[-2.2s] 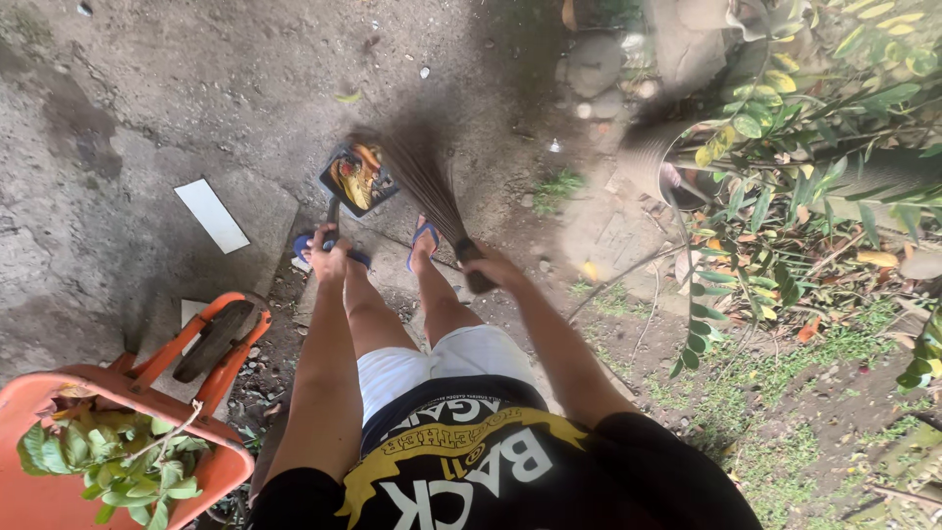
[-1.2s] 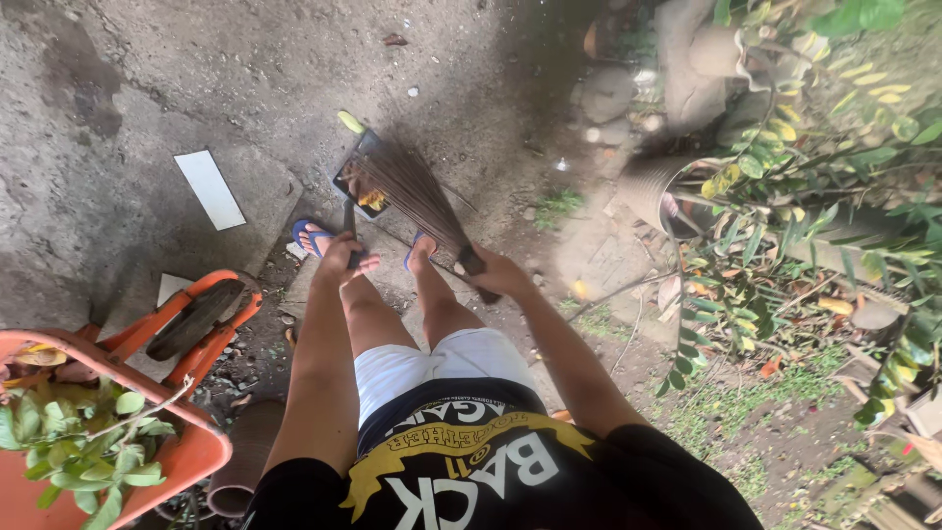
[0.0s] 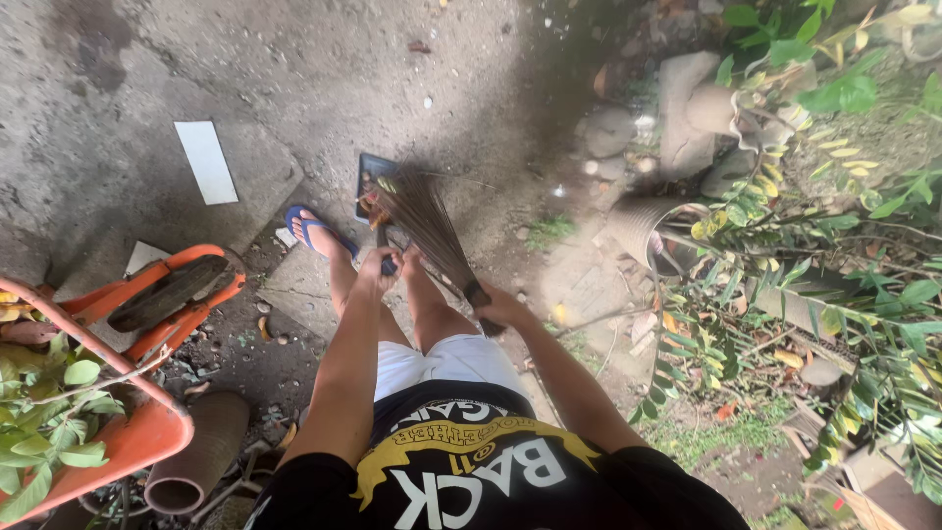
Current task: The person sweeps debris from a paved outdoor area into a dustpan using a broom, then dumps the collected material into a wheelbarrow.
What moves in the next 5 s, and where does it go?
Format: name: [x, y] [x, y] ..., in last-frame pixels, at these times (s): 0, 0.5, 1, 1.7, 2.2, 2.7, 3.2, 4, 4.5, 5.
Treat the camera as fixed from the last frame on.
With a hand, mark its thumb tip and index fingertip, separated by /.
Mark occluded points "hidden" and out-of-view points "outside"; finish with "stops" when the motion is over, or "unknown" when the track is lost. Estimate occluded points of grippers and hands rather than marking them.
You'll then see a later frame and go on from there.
stick broom: [437, 247] [436, 235] [320, 314] outside outside [264, 371] [517, 330] [575, 143] [497, 12] outside
black long-handled dustpan: [377, 188] [343, 192] [115, 305] outside outside outside [306, 177] outside outside outside
bunch of yellow and brown leaves: [374, 203] [358, 175] [202, 170] outside [92, 427] [92, 427] [92, 427] hidden hidden hidden
left hand: [401, 241]/[399, 244] [377, 279]/[380, 283] [293, 419]/[298, 416] outside outside outside [347, 320]/[339, 307] [393, 37]/[393, 40] outside outside
right hand: [473, 317]/[476, 274] [507, 329]/[502, 276] [486, 415]/[462, 361] [327, 528]/[262, 518] [346, 523]/[286, 510] [388, 432]/[369, 426] [528, 323]/[513, 325] [576, 184]/[566, 187] [509, 75]/[505, 97] outside

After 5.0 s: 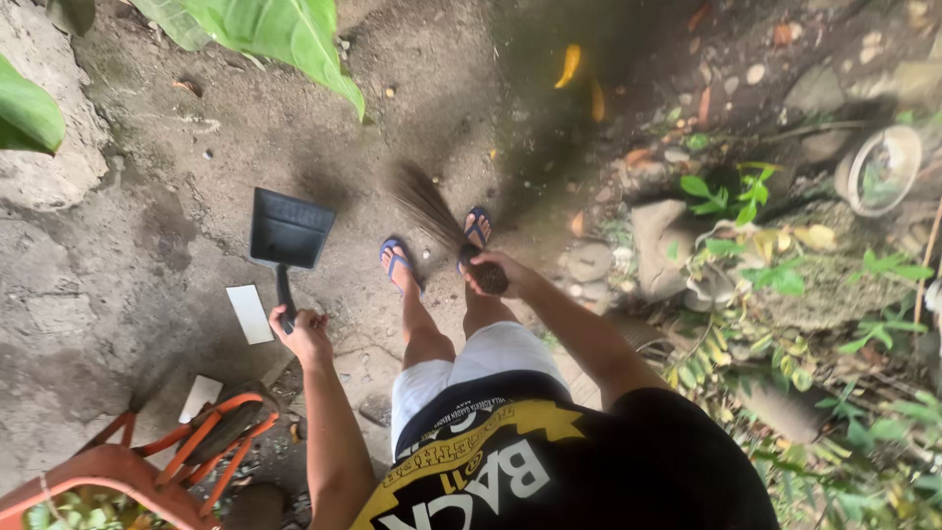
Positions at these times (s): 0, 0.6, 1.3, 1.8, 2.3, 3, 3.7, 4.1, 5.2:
stick broom: [445, 224] [415, 121] [454, 94] [483, 173] [493, 148] [477, 100] [548, 200] [454, 239] [492, 267]
black long-handled dustpan: [290, 230] [364, 195] [395, 167] [396, 173] [411, 187] [413, 189] [412, 191] [412, 184] [419, 188]
left hand: [311, 311]/[282, 306] [364, 277]/[338, 271] [400, 226]/[380, 222] [396, 241]/[378, 237] [422, 257]/[402, 249] [417, 262]/[395, 249] [393, 256]/[380, 243] [391, 247]/[385, 226] [372, 232]/[371, 216]
right hand: [474, 260]/[463, 268] [445, 163]/[432, 169] [487, 187]/[487, 137] [534, 257]/[533, 206] [496, 229]/[508, 193] [497, 199]/[508, 147] [551, 271]/[558, 250] [473, 290]/[471, 288] [498, 362]/[516, 323]

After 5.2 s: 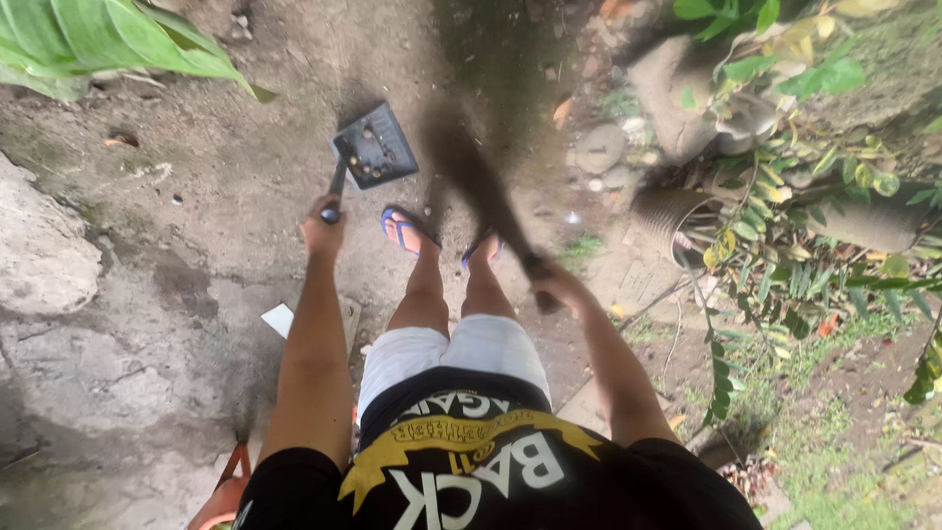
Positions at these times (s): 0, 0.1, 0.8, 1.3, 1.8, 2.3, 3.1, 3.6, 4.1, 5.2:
stick broom: [486, 199] [531, 190] [442, 226] [400, 99] [343, 274] [333, 137] [574, 147] [658, 78] outside outside
black long-handled dustpan: [374, 146] [376, 145] [355, 159] [293, 238] [279, 289] [281, 289] [381, 157] outside outside outside
reddish-brown dry leaf: [562, 110] [562, 110] [562, 110] [562, 110] [562, 110] [562, 110] [550, 79] [540, 53] [507, 15] [507, 15]
left hand: [347, 213]/[339, 198] [338, 211]/[330, 196] [318, 225]/[313, 210] [289, 338]/[273, 336] [303, 346]/[287, 350] [284, 364]/[273, 366] [328, 242]/[312, 235] [439, 53]/[426, 39] outside outside
right hand: [529, 294]/[535, 247] [537, 283]/[548, 245] [497, 293]/[489, 269] [436, 188]/[437, 151] [394, 311]/[385, 288] [391, 221]/[394, 203] [555, 226]/[561, 210] [679, 146]/[656, 149] [674, 45]/[672, 53] [675, 57]/[673, 58]

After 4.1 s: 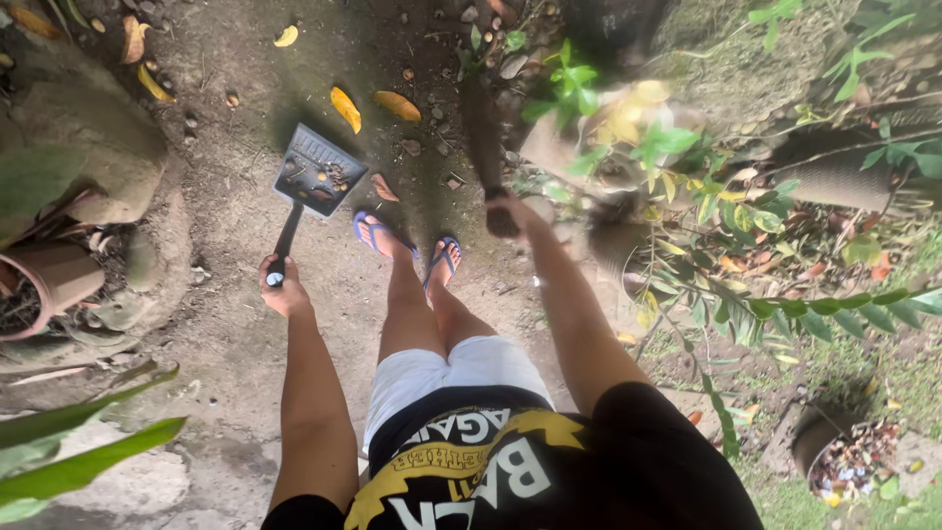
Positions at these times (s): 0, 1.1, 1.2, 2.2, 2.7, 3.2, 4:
stick broom: [484, 147] [509, 139] [506, 139] [490, 158] [460, 160] [455, 183] [477, 225]
black long-handled dustpan: [318, 171] [291, 160] [295, 157] [293, 161] stops
left hand: [288, 255]/[277, 252] [262, 215]/[245, 208] [268, 218]/[251, 210] [279, 217]/[262, 209] [286, 224]/[271, 216] [296, 231]/[280, 223] [296, 226]/[281, 218]
right hand: [489, 207]/[504, 194] [491, 221]/[501, 206] [474, 202]/[483, 193] [485, 233]/[504, 213] [490, 253]/[505, 218] [472, 260]/[479, 248] [466, 271]/[471, 263]

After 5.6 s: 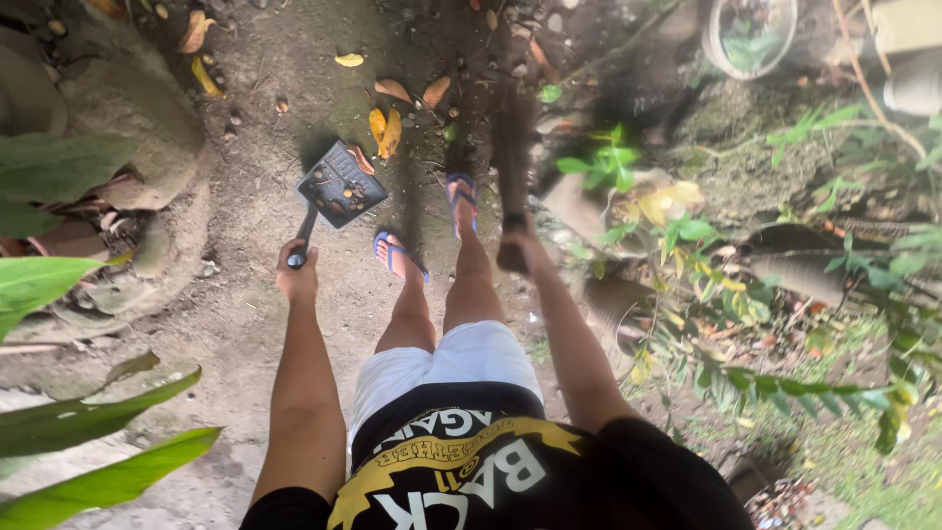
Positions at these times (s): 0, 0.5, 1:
stick broom: [512, 177] [465, 170] [432, 127]
bright yellow leaf: [377, 128] [368, 128] [354, 129]
orange-yellow leaf: [391, 132] [378, 131] [363, 121]
tan dry leaf: [391, 90] [361, 104] [326, 117]
orange-brown dry leaf: [436, 91] [377, 126] hidden
left hand: [316, 246]/[303, 239] [349, 243]/[335, 239] [367, 241]/[353, 238]
right hand: [504, 238]/[520, 209] [510, 227]/[498, 204] [453, 202]/[452, 204]

